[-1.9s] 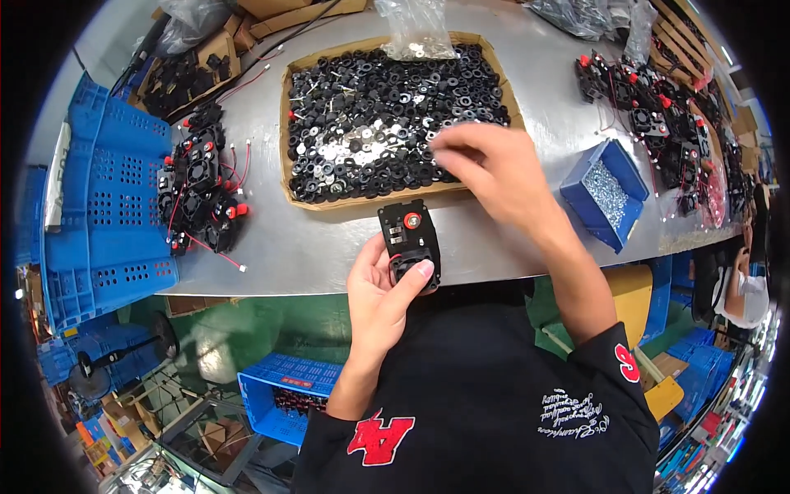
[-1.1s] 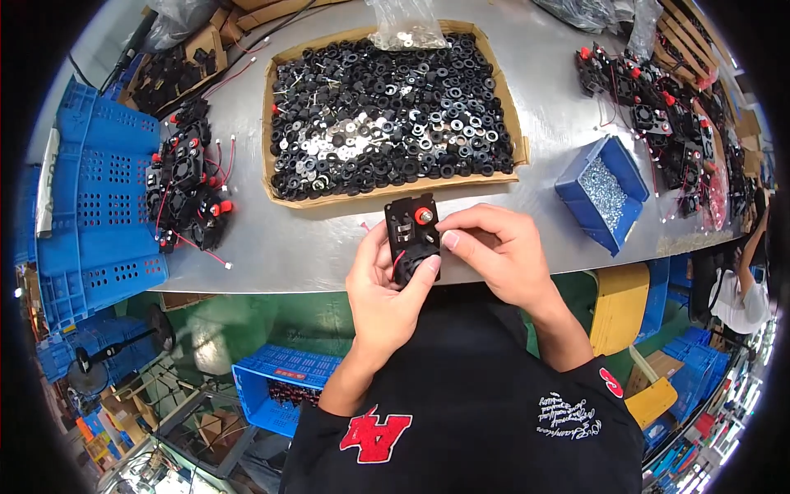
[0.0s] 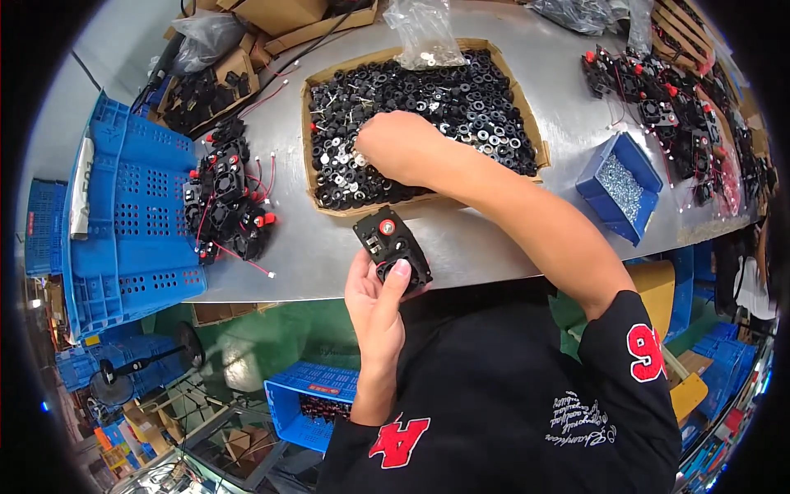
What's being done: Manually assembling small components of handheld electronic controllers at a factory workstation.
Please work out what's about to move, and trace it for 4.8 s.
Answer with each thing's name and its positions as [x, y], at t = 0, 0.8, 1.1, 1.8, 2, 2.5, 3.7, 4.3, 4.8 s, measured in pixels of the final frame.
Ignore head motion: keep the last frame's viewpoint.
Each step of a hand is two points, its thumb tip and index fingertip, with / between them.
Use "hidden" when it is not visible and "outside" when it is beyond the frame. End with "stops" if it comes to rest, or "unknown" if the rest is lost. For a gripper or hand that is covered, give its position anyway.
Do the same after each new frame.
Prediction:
black controller assembly with red knob: [393, 249] [421, 238] [440, 234] [461, 242] [462, 243] [468, 244] [488, 245] [482, 238] [479, 238]
small silver washer: [359, 153] [442, 235] [453, 233] [471, 239] [474, 240] [481, 243] hidden hidden hidden
small silver nut: hidden hidden hidden hidden [604, 185] [540, 246] [508, 240] [500, 234] [495, 231]
left hand: [407, 262]/[394, 232] [443, 252]/[417, 221] [462, 252]/[429, 216] [475, 256]/[456, 224] [479, 258]/[459, 227] [489, 263]/[463, 223] [498, 259]/[476, 218] [494, 250]/[464, 215] [489, 248]/[464, 215]
right hand: [380, 151]/[381, 152] [461, 237]/[452, 231] [466, 236]/[461, 228] [613, 193]/[613, 181] [612, 188]/[614, 182] [557, 248]/[555, 237] [516, 241]/[513, 230] [508, 242]/[507, 227] [505, 238]/[507, 229]

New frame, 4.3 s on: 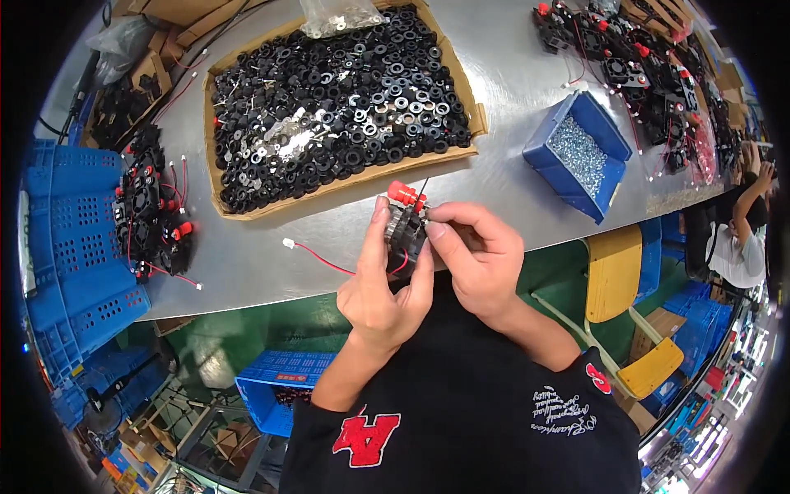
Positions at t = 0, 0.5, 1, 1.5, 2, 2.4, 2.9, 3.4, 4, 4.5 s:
black controller assembly with red knob: [405, 227] [401, 228] [397, 230] [391, 231] [261, 233] [133, 210] [133, 219] stops
black controller assembly with red knob: [626, 72] [626, 72] [626, 72] [626, 72] [626, 72] [626, 72] [625, 84] [684, 96] [367, 223] [347, 235]
left hand: [421, 239]/[376, 206] [416, 237]/[376, 205] [415, 239]/[371, 207] [410, 240]/[365, 211] [283, 240]/[229, 229] [131, 223]/[114, 222] [291, 238]/[282, 231] [359, 240]/[353, 234] [337, 235]/[342, 193] [347, 252]/[339, 211]
right hand: [436, 230]/[435, 212] [433, 226]/[434, 214] [432, 239]/[433, 215] [428, 242]/[428, 219] [447, 254]/[448, 230] [489, 251]/[489, 233] [617, 68]/[648, 83] [688, 96]/[686, 85] [393, 226]/[362, 182] [367, 271]/[358, 221]

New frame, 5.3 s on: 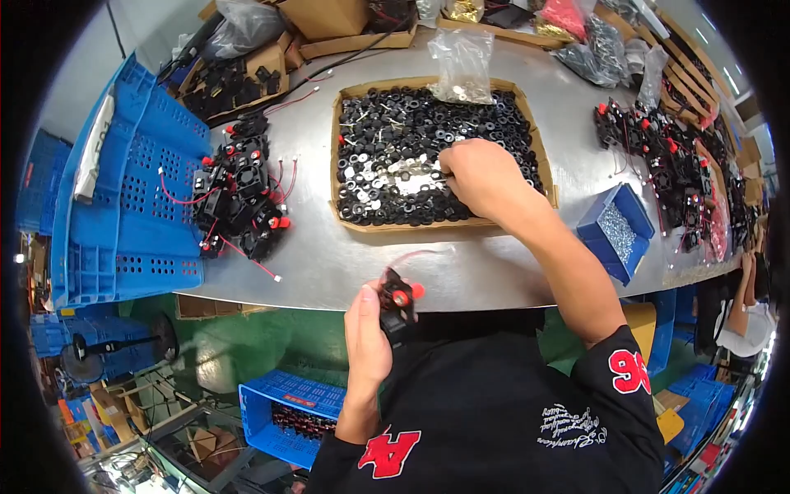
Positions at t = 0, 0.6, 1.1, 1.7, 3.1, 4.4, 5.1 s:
black controller assembly with red knob: [395, 308] [453, 316] [438, 313] [440, 312] [441, 314] [447, 314] [487, 333]
bolt with black knob head: [442, 173] [448, 279] [443, 274] [442, 275] [443, 274] [445, 274] [492, 295]
black plastic ring: hidden hidden hidden hidden hidden [491, 152] [505, 279]
left hand: [364, 284]/[404, 282] [441, 273]/[459, 268] [433, 276]/[445, 266] [435, 275]/[448, 268] [436, 277]/[447, 269] [438, 275]/[448, 268] [484, 292]/[498, 289]
right hand: [459, 175]/[458, 170] [465, 278]/[459, 267] [471, 149]/[469, 138] [498, 153]/[492, 134] [483, 172]/[484, 166] [499, 156]/[501, 152] [514, 280]/[499, 272]

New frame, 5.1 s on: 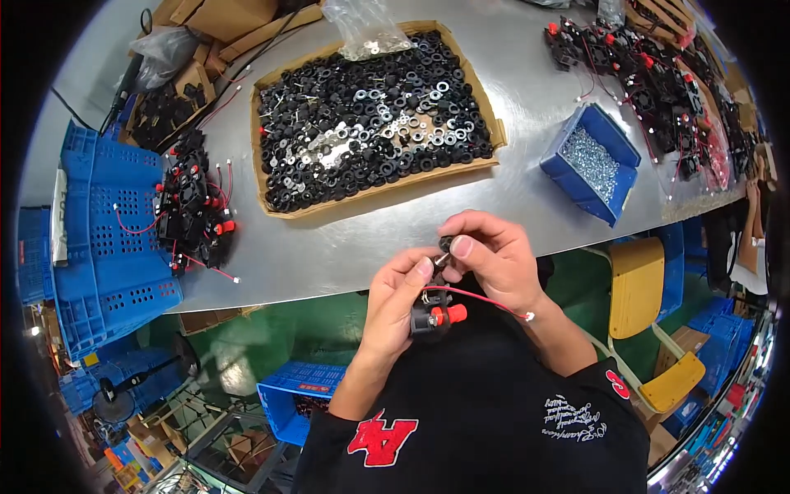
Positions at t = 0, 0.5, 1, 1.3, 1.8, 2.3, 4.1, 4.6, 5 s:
black controller assembly with red knob: [432, 309] [456, 289] [469, 282] [470, 277] [448, 243] [436, 241] [366, 255] [372, 248] [387, 241]
bolt with black knob head: [438, 262] [454, 242] [461, 235] [459, 223] [567, 219] [481, 234] [371, 252] [379, 244] [402, 238]
black plastic ring: [447, 243] [461, 224] [465, 227] [505, 227] [565, 228] [478, 237] hidden hidden hidden
metal washer: hidden hidden hidden hidden hidden hidden [391, 125] [394, 124] [415, 232]
left hand: [426, 260]/[447, 253] [448, 236]/[464, 239] [456, 236]/[464, 231] [448, 225]/[454, 212] [435, 249]/[454, 208] [423, 249]/[435, 207] [372, 270]/[374, 232] [385, 261]/[376, 227] [411, 256]/[380, 221]
right hand: [456, 242]/[439, 235] [470, 222]/[456, 214] [477, 219]/[465, 219] [471, 226]/[460, 217] [584, 204]/[560, 187] [495, 234]/[479, 216] [407, 125]/[400, 119] [407, 129]/[403, 121] [426, 233]/[415, 220]

